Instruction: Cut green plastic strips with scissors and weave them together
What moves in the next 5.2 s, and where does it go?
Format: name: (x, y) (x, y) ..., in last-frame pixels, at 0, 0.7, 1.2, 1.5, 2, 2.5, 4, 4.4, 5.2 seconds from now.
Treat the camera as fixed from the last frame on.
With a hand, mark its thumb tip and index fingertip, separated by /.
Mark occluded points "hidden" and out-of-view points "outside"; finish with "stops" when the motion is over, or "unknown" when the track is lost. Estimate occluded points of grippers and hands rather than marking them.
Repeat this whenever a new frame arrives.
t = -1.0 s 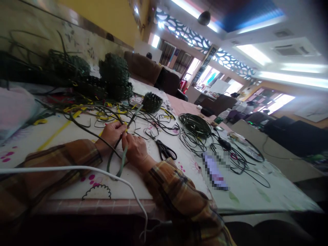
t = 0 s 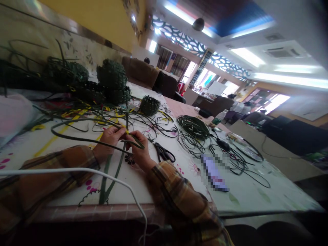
green plastic strips with yellow knot: (127, 134) (126, 135) (127, 138) (127, 142) (127, 140) (125, 132) (127, 137) (127, 137) (129, 139)

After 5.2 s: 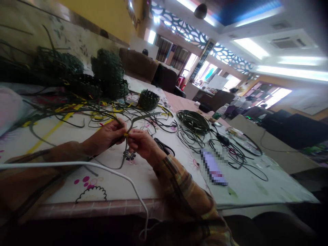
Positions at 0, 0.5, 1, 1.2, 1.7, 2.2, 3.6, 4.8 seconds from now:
green plastic strips with yellow knot: (126, 135) (122, 133) (123, 135) (122, 137) (120, 128) (123, 133) (126, 134) (136, 130)
left hand: (128, 129)/(124, 129) (129, 131)/(126, 130) (130, 133)/(128, 135) (130, 133)/(129, 134) (124, 127)/(121, 128) unknown
right hand: (127, 134)/(129, 135) (126, 137)/(128, 139) (127, 139)/(125, 140) (128, 139)/(127, 140) (131, 133)/(128, 133) (127, 133)/(127, 137) (130, 132)/(133, 136) (148, 123)/(152, 127)

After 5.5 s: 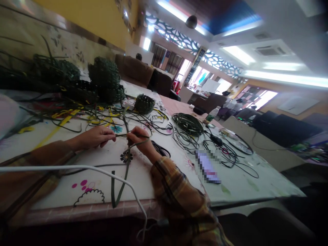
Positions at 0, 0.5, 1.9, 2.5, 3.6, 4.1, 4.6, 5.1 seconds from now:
green plastic strips with yellow knot: (126, 137) (110, 119) (82, 114) (74, 115) (91, 118) (83, 115) (99, 124) (108, 126)
single green plastic strip: hidden hidden hidden hidden (151, 102) (132, 125) (118, 135) (119, 134)
left hand: (116, 136)/(115, 141) (108, 128)/(107, 133) (93, 114)/(94, 117) (98, 116)/(97, 120) (102, 121)/(102, 123) (95, 112)/(95, 114) (114, 130)/(112, 134) (119, 130)/(119, 135)
right hand: (127, 134)/(131, 136) (150, 124)/(148, 127) (140, 123)/(141, 124) (137, 114)/(140, 113) (146, 109)/(146, 115) (132, 134)/(132, 139) (123, 146)/(124, 151) (125, 147)/(123, 150)

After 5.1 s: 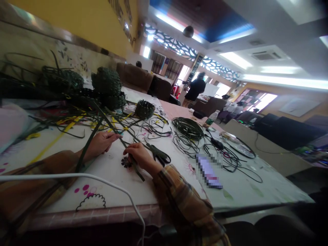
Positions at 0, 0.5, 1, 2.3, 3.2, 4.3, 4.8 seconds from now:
green plastic strips with yellow knot: (110, 131) (110, 131) (111, 133) (117, 140) (123, 143) (124, 142) (122, 140)
left hand: (120, 136)/(120, 140) (120, 136)/(112, 143) (119, 134)/(117, 142) (118, 138)/(113, 145) (123, 144)/(117, 151) (122, 145)/(115, 148) unknown
right hand: (126, 152)/(124, 155) (124, 152)/(123, 154) (124, 151)/(122, 154) (129, 139)/(127, 146) (127, 141)/(128, 149) (127, 141)/(129, 149) (148, 125)/(144, 125)

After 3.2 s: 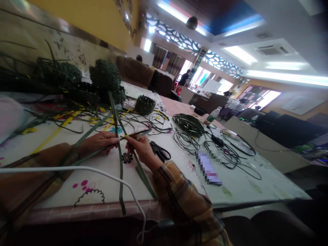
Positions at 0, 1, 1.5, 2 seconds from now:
right hand: (126, 137)/(127, 144) (126, 137)/(127, 145) (147, 120)/(144, 120) (123, 132)/(124, 138)

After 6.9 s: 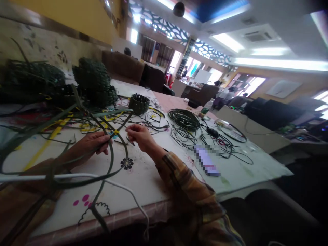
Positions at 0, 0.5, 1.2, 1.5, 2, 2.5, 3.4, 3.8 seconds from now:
green plastic strips with yellow knot: (113, 135) (124, 141) (124, 143) (123, 143) (122, 141) (121, 141) (121, 144) (119, 144)
left hand: (111, 136)/(109, 144) (121, 145)/(122, 145) (120, 146)/(117, 153) (119, 147)/(116, 153) (118, 144)/(116, 151) (120, 144)/(118, 148) (120, 146)/(115, 153) (120, 146)/(113, 157)
right hand: (125, 131)/(127, 131) (122, 140)/(124, 141) (128, 139)/(130, 140) (122, 146)/(122, 145) (124, 142)/(126, 143) (121, 144)/(124, 146) (120, 148)/(122, 148) (119, 147)/(121, 150)

